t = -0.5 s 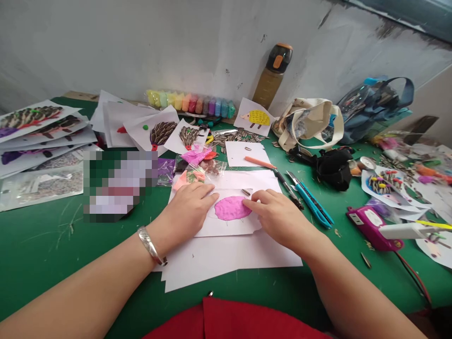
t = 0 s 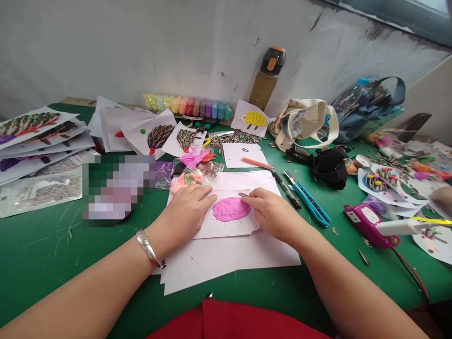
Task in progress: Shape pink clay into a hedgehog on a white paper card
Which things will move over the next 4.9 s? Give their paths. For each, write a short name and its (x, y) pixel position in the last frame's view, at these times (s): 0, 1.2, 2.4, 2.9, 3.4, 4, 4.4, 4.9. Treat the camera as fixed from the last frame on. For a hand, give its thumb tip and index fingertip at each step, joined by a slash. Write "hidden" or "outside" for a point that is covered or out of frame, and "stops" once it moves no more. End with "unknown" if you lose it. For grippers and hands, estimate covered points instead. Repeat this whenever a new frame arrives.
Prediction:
right hand: (259, 207)/(240, 203) (256, 207)/(237, 202) (247, 205)/(228, 203) (254, 206)/(231, 201) (252, 206)/(230, 203) (256, 202)/(237, 197) (250, 208)/(231, 203) (254, 210)/(233, 205)

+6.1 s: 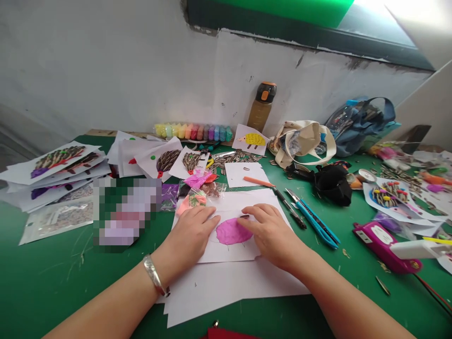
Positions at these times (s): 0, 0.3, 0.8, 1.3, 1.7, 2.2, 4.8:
right hand: (257, 228)/(236, 224) (258, 228)/(237, 224) (262, 230)/(241, 229) (270, 228)/(246, 225) stops

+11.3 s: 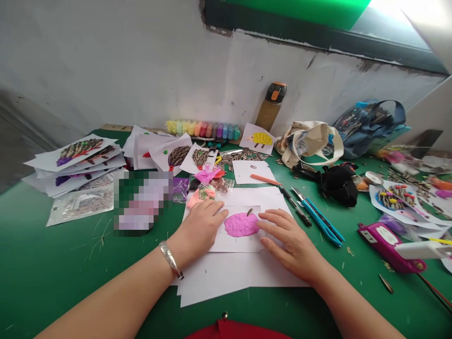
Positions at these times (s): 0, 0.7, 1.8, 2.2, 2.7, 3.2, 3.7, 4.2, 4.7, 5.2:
right hand: (265, 239)/(255, 226) (262, 242)/(252, 232) (252, 254)/(244, 237) (248, 252)/(242, 232) (247, 245)/(241, 224) (242, 237)/(240, 215) (240, 230)/(240, 216) (235, 232)/(232, 215) (232, 237)/(228, 219) (230, 239)/(226, 220)

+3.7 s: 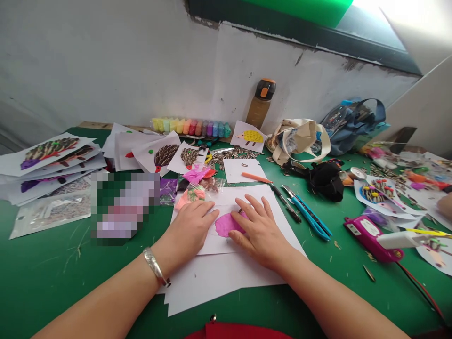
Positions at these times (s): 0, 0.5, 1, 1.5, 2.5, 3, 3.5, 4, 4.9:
right hand: (231, 231)/(231, 216) (226, 234)/(223, 216) (223, 238)/(219, 220) (221, 242)/(217, 221) (226, 235)/(224, 218) (232, 246)/(225, 229) (236, 263)/(225, 240) (238, 262)/(227, 237) (245, 258)/(235, 237)

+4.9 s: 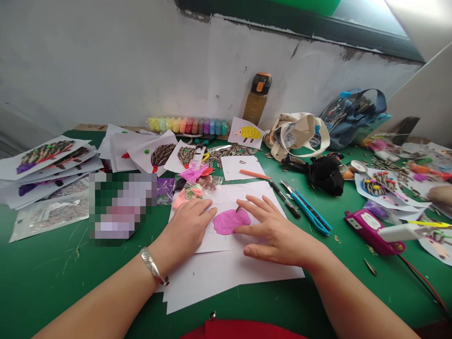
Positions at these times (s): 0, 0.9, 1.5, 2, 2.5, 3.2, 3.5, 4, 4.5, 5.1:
dark sunflower seed: (237, 208) (237, 208) (238, 209) (240, 207) (243, 201) stops
right hand: (242, 255)/(233, 235) (233, 243)/(227, 216) (241, 227)/(236, 206) (249, 210)/(239, 207) (249, 203)/(244, 205) (258, 215)/(239, 211) (257, 214)/(237, 211) (261, 215)/(239, 212) (261, 218)/(237, 210) (239, 217)/(231, 213)

